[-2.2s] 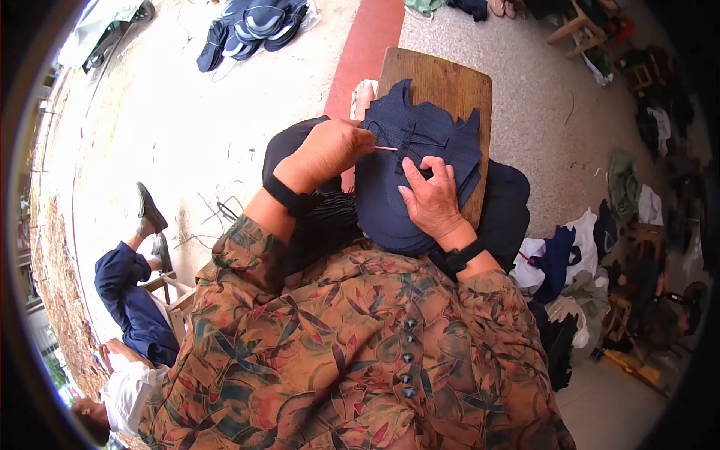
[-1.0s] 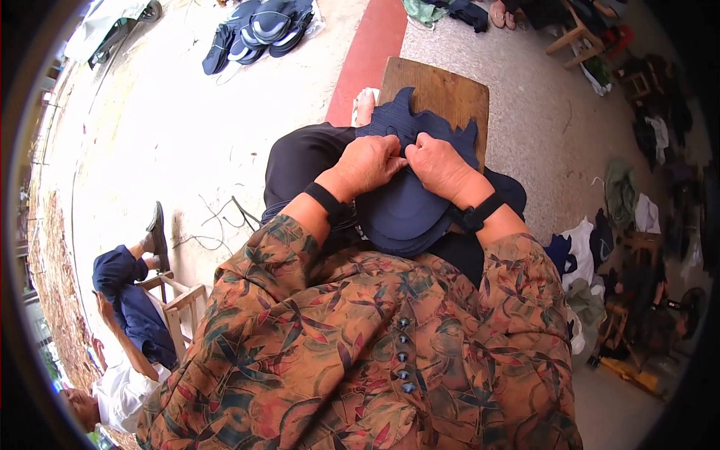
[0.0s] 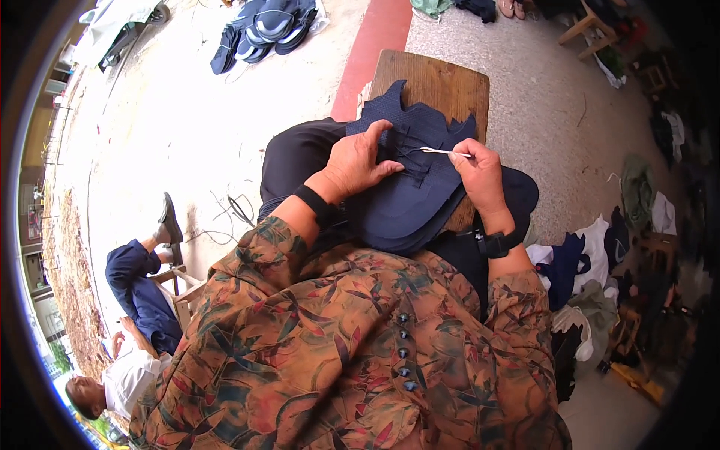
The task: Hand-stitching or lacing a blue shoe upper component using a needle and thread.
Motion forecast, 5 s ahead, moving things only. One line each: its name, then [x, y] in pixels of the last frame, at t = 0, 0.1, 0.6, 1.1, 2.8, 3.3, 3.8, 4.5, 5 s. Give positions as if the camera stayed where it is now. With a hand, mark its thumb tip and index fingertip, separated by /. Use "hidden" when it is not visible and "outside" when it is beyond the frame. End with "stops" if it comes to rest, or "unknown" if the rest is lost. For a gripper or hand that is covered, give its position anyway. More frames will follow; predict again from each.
pink lacing needle: [444, 152] [441, 147] [477, 124] [455, 156] hidden [393, 133] [416, 121] [414, 132] [403, 117]
dark shoelace: [408, 155] [406, 155] [425, 148] [420, 156] hidden [414, 160] [424, 153] [420, 156] [416, 144]
left hand: [398, 168]/[386, 124] [400, 170]/[388, 125] [403, 170]/[390, 123] [400, 170]/[404, 130] [415, 152]/[413, 150] [374, 128]/[373, 127] [411, 106]/[409, 112] [412, 123]/[410, 124] [395, 108]/[393, 109]
right hand: [452, 153]/[454, 160] [449, 138]/[447, 147] [477, 116]/[471, 128] [460, 161]/[465, 170] [422, 188]/[440, 156] [425, 194]/[445, 161] [423, 167]/[443, 158] [433, 129]/[432, 137] [421, 147]/[422, 138]

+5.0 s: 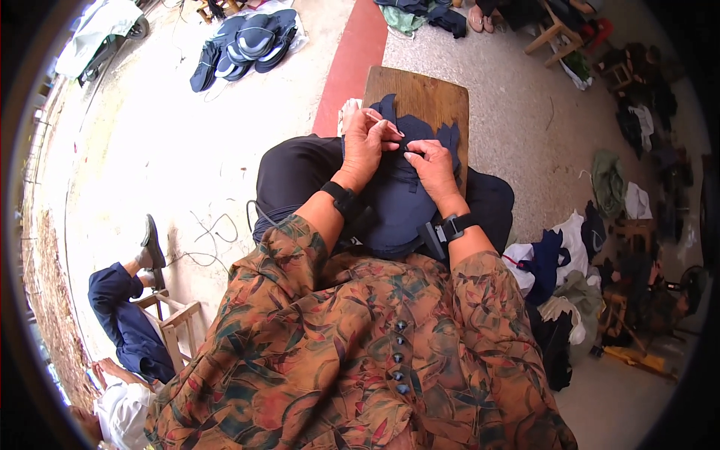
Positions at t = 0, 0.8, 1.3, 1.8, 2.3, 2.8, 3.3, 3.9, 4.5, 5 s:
pink lacing needle: [390, 128] [389, 113] [392, 112] [389, 118] [382, 122] [384, 138] [380, 133] [377, 127] [370, 150] [372, 145]
dark shoelace: [403, 153] [403, 153] [400, 154] [399, 161] [393, 163] [388, 161] stops
left hand: [383, 120]/[381, 121] [394, 122]/[395, 115] [395, 131]/[398, 122] [385, 132]/[384, 129] [373, 137]/[374, 134] [365, 151]/[369, 150] [368, 151]/[369, 149] [368, 147]/[371, 141] [344, 154]/[357, 152] [358, 141]/[365, 144]
right hand: [406, 156]/[407, 147] [401, 157]/[402, 148] [401, 161]/[403, 149] [416, 158]/[413, 148] [410, 164]/[411, 154] [401, 163]/[401, 147] [405, 165]/[393, 151] stops

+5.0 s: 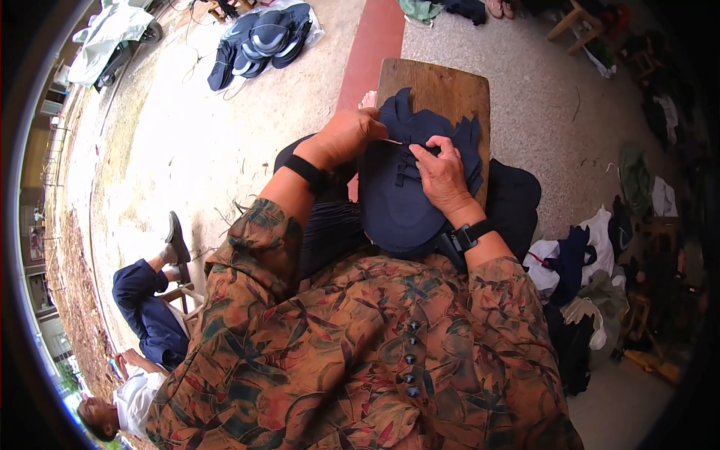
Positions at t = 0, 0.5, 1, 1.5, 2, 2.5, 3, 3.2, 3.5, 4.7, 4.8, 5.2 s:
pink lacing needle: [390, 141] [406, 144] [413, 145] [414, 149] [457, 146] [430, 129] [429, 131] [428, 131] [428, 132] [420, 151] [422, 146] [445, 137]
dark shoelace: [404, 161] [407, 161] [411, 162] [410, 166] [414, 164] [414, 164] [413, 163] [414, 162] [412, 162] [412, 159] [413, 161] [419, 161]
left hand: [375, 138]/[383, 141] [392, 144]/[395, 138] [401, 140]/[398, 136] [390, 140]/[388, 136] [390, 140]/[389, 136] [396, 155]/[401, 149] [397, 165]/[388, 156] [395, 159]/[388, 151] [395, 158]/[390, 150] [402, 168]/[392, 132] [403, 169]/[393, 132] [400, 174]/[398, 154]
right hand: [422, 165]/[414, 145] [421, 156]/[424, 142] [418, 147]/[425, 146] [428, 156]/[429, 158] [464, 164]/[470, 165] [432, 147]/[435, 146] [432, 146]/[435, 147] [432, 147]/[436, 147] [431, 146]/[436, 147] [427, 162]/[431, 160] [426, 160]/[430, 161] [444, 152]/[437, 153]

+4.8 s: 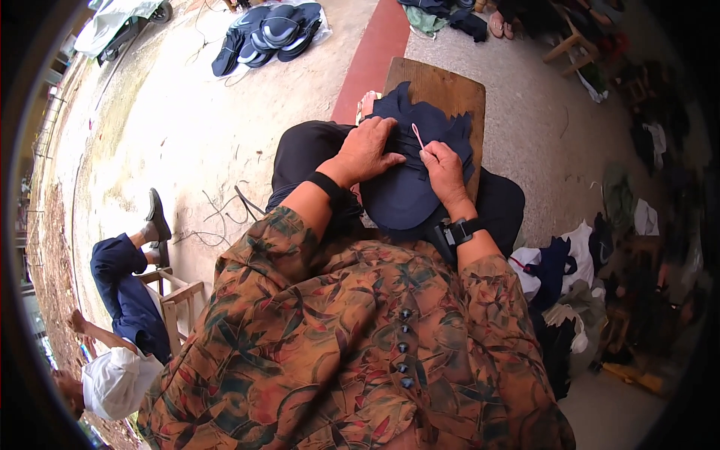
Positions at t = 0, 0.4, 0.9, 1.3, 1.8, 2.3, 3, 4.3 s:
pink lacing needle: [419, 137] [441, 132] [437, 135] [429, 145] [406, 165] [447, 145] [428, 136] [447, 139]
left hand: [399, 158]/[393, 123] [396, 163]/[396, 142] [398, 166]/[400, 154] [403, 169]/[404, 160] [400, 172]/[400, 161] [400, 174]/[399, 157] [401, 177]/[410, 150] [398, 173]/[397, 149]
right hand: [422, 150]/[425, 152] [439, 145]/[432, 146] [434, 151]/[430, 150] [428, 160]/[428, 162] [414, 175]/[416, 172] [439, 157]/[431, 161] [429, 151]/[426, 154] [440, 151]/[434, 152]

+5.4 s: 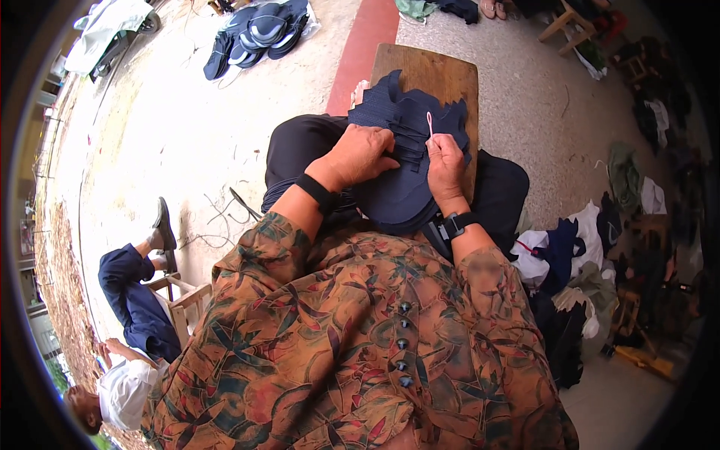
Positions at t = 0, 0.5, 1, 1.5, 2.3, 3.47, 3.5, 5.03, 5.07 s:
pink lacing needle: [430, 126] [406, 159] [360, 150] [361, 146] [392, 153] [403, 155] [403, 155] [376, 182] [377, 183]
navy shoe upper: [403, 151] [408, 141] [405, 147] [576, 176] [504, 188] stops
dark shoelace: [406, 144] [409, 130] [405, 143] [577, 178] hidden hidden hidden hidden hidden
left hand: [391, 162]/[386, 149] [401, 152]/[403, 148] [349, 126]/[357, 141] [347, 120]/[353, 137] [381, 130]/[381, 142] [326, 173]/[320, 173] [326, 170]/[320, 170] [349, 124]/[360, 126] [350, 125]/[361, 127]
right hand: [430, 141]/[431, 141] [407, 162]/[415, 163] [443, 156]/[453, 170] [583, 210]/[583, 211] [519, 240]/[519, 242] [404, 170]/[406, 174] [404, 171]/[406, 175] [379, 193]/[385, 199] [381, 192]/[386, 198]

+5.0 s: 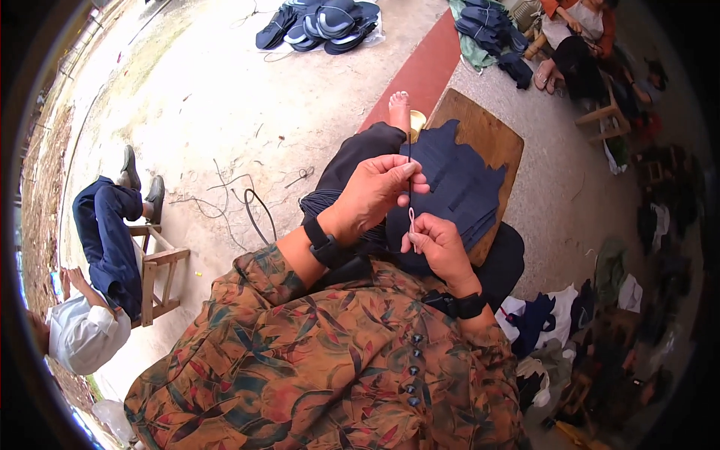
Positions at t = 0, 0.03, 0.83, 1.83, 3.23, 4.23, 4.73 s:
pink lacing needle: [412, 223] [412, 224] [445, 205] [429, 215] [431, 189] [441, 158] [442, 159]
navy shoe upper: [448, 189] [448, 189] [448, 189] [448, 189] [462, 191] stops
dark shoelace: [409, 186] [411, 186] [437, 204] [415, 207] [403, 203] hidden hidden
left hand: [411, 162]/[419, 168] [412, 164]/[421, 170] [432, 207]/[422, 216] [401, 156]/[401, 159] [414, 187]/[417, 188] [426, 155]/[424, 157] [431, 152]/[429, 151]
right hand: [411, 234]/[415, 242] [413, 233]/[417, 241] [439, 214]/[436, 202] [436, 220]/[439, 223] [416, 257]/[429, 208] [430, 208]/[455, 181] [422, 213]/[447, 183]

